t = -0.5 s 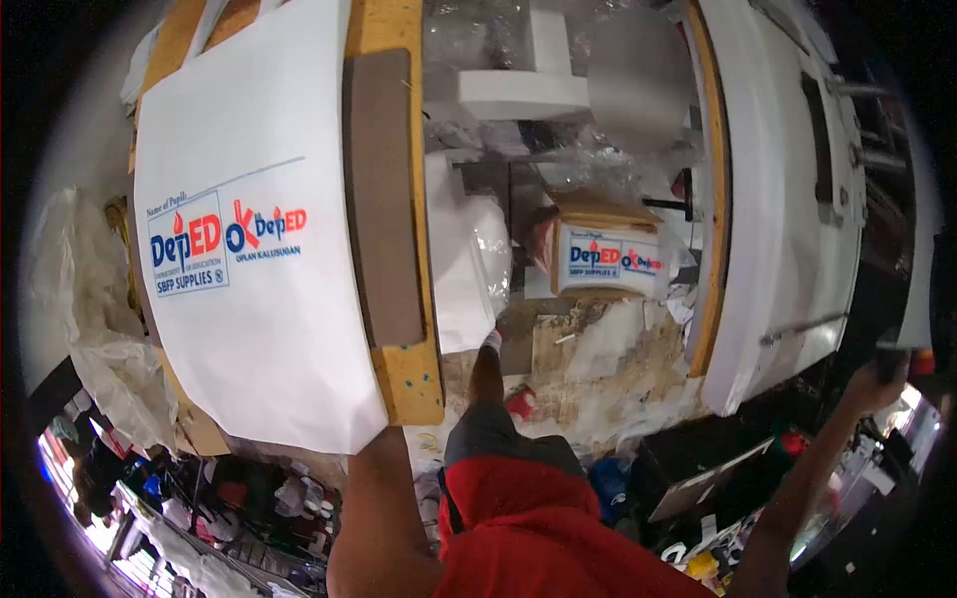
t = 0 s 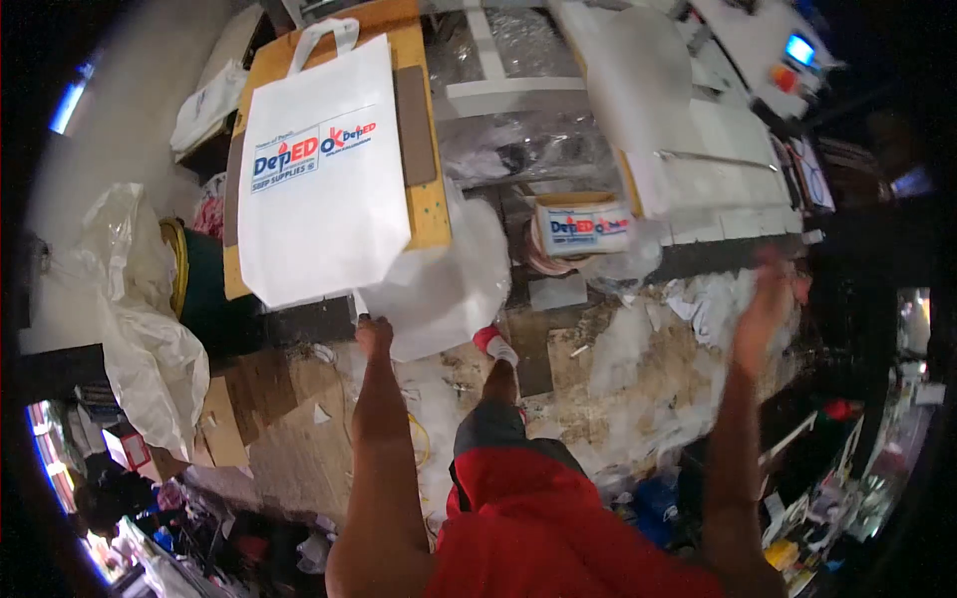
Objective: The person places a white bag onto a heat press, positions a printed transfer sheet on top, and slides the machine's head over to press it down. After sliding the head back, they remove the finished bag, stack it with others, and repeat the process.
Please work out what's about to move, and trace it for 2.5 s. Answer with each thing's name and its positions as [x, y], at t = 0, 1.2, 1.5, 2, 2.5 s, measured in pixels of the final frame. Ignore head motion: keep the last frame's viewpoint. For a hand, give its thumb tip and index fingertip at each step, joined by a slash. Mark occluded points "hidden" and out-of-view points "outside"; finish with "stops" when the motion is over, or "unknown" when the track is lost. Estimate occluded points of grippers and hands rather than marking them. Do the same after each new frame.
blank white tote bag: [426, 292] [392, 393] [630, 297] hidden [331, 167]
left hand: [383, 315]/[364, 314] [295, 440]/[297, 407] [357, 361]/[385, 287] unknown
right hand: [756, 269]/[764, 252] [497, 430]/[490, 426] [874, 351]/[858, 336] unknown

